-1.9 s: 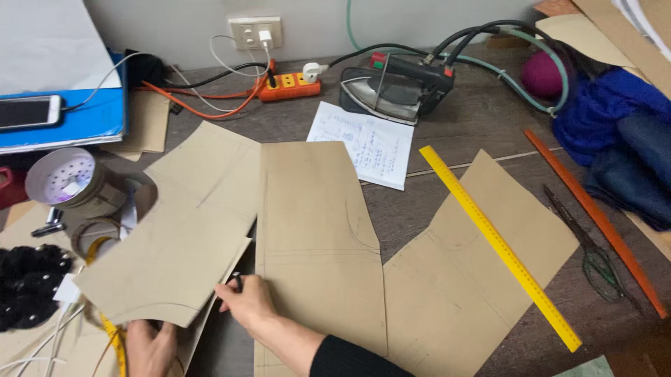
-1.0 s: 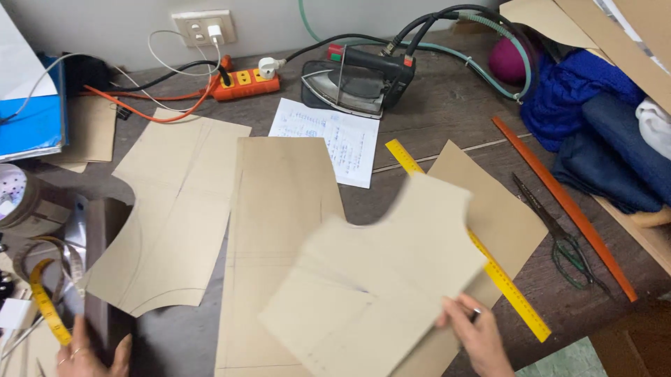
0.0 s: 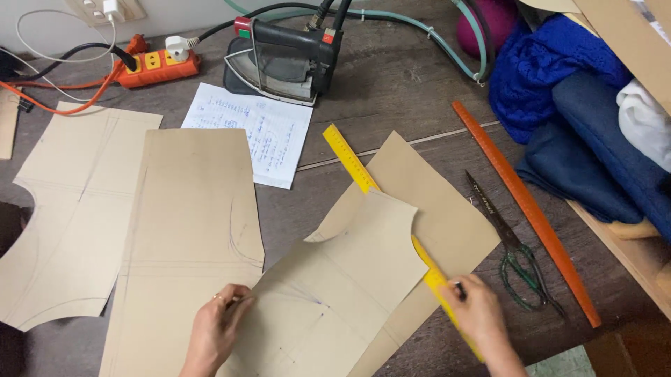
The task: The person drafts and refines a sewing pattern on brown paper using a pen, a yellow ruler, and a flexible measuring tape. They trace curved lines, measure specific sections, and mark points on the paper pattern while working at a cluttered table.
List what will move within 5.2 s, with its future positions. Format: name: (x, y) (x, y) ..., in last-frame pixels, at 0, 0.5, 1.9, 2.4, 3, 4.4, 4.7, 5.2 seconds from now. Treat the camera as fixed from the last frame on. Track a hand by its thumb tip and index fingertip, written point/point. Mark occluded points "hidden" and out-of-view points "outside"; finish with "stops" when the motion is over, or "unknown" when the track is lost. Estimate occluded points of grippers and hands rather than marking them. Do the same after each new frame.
bodice pattern piece with darts: (330, 298) (375, 311) (353, 303) stops
yellow ruler: (409, 239) (478, 219) (455, 192) stops
black pen: (460, 291) (525, 258) (439, 229) stops
left hand: (250, 302)/(247, 299) (301, 308)/(298, 313) (341, 272)/(324, 245) stops
right hand: (440, 288)/(445, 291) (500, 258)/(506, 262) (418, 234)/(429, 240) stops

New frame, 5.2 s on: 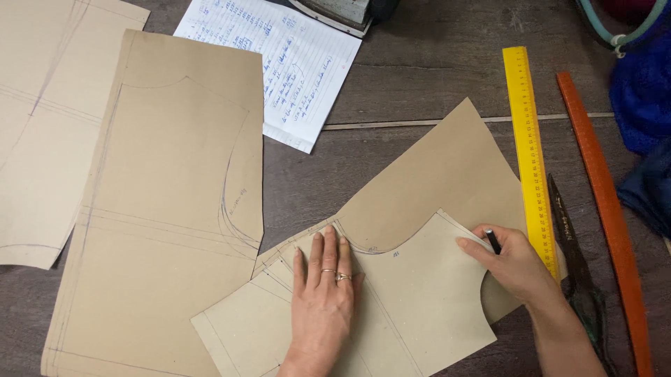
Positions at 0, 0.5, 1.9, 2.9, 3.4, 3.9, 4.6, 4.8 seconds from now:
black pen: (493, 242) (465, 252) (386, 239) (397, 242) (407, 242) (427, 236) (460, 210) (434, 220)
left hand: (359, 273)/(342, 238) (353, 279)/(347, 238) (350, 285)/(354, 247) (354, 291)/(374, 254) (357, 289)/(384, 253) (365, 282)/(394, 250) stops
right hand: (461, 240)/(475, 253) (528, 263)/(439, 240) (368, 237)/(360, 231) (380, 243)/(372, 240) (390, 244)/(382, 243) (411, 242)/(404, 243) (446, 218)/(435, 220) (420, 226)/(418, 225)

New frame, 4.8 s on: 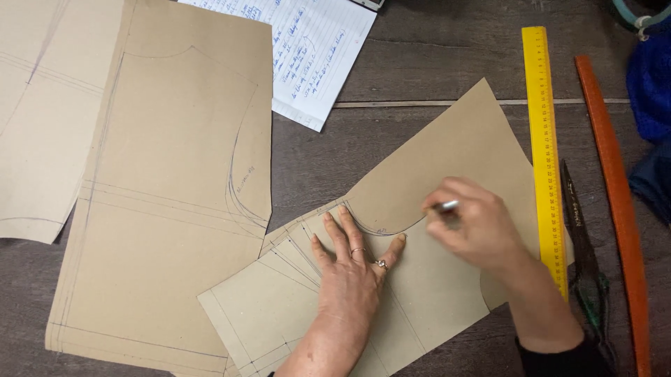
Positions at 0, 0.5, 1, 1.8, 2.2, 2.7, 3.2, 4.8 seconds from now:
bodice pattern piece with darts: (365, 293) (366, 292) (365, 291) (363, 292) (363, 291) (202, 225) hidden (190, 53)
black pen: (445, 206) (370, 201) (381, 196) (482, 183) (519, 231) (512, 226) (357, 150) (372, 174)
left hand: (372, 269)/(403, 236) (371, 269)/(391, 242) (368, 269)/(401, 235) (366, 269)/(401, 233) (315, 261)/(293, 226) (93, 265)/(76, 289) unknown
right hand: (430, 212)/(428, 211) (362, 210)/(355, 211) (365, 200)/(355, 199) (463, 188)/(454, 191) (506, 225)/(493, 211) (499, 217)/(494, 201) (371, 154)/(365, 126) (313, 283)/(315, 267)

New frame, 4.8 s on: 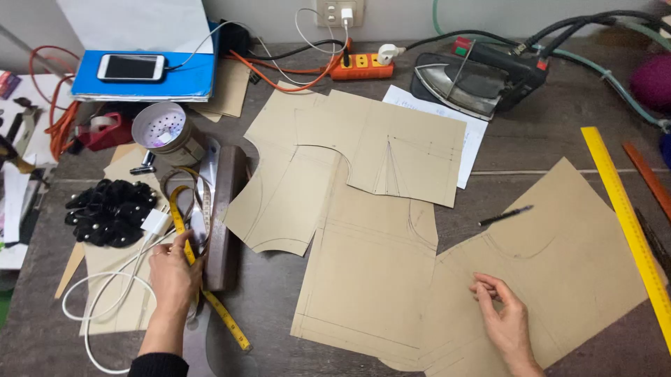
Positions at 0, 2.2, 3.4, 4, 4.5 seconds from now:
yellow and white measuring tape: (189, 246) (477, 299) (491, 295) (508, 287) (497, 280)
left hand: (201, 256)/(190, 235) (445, 298)/(442, 295) (457, 300)/(458, 300) (513, 269)/(504, 266) (486, 246)/(484, 246)
right hand: (481, 287)/(476, 277) (646, 285)/(622, 288) (523, 286)/(515, 256) (528, 271)/(513, 250) (514, 248)/(512, 245)

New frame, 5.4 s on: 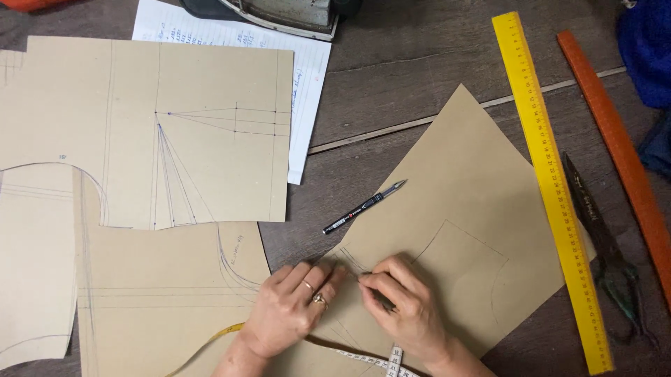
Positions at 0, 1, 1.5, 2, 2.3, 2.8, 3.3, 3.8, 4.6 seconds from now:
yellow and white measuring tape: (335, 351) (332, 344) (332, 342) (328, 338) (325, 336) (322, 335) (321, 336) (337, 349) (328, 357)
left hand: (330, 283)/(341, 270) (327, 273)/(346, 259) (329, 273)/(346, 259) (331, 272)/(344, 259) (334, 271)/(344, 258) (332, 275)/(344, 260) (332, 276)/(344, 262) (332, 308)/(343, 285) (324, 285)/(319, 286)
right hand: (362, 283)/(362, 284) (365, 273)/(366, 279) (362, 273)/(365, 279) (361, 271)/(364, 277) (359, 270)/(363, 277) (359, 271)/(362, 276) (359, 272)/(365, 279) (359, 280)/(366, 285) (387, 283)/(390, 272)

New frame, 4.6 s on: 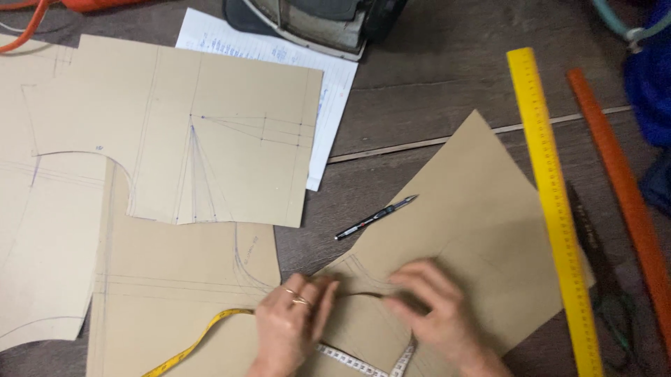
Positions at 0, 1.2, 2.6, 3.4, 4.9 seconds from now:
yellow ruler: (557, 220) (353, 317) (248, 344) (260, 331) (259, 330)
black pen: (375, 217) (375, 217) (331, 193) (387, 242) (389, 244)
yellow and white measuring tape: (335, 353) (293, 362) stops
left hand: (334, 287)/(328, 287) (303, 339)/(286, 321) (293, 326)/(281, 291) (286, 325)/(276, 304) (270, 336)/(276, 311)
right hand: (393, 290)/(397, 279) (390, 306)/(351, 303) (357, 195)/(337, 187) (366, 269)/(362, 245) (368, 274)/(364, 252)

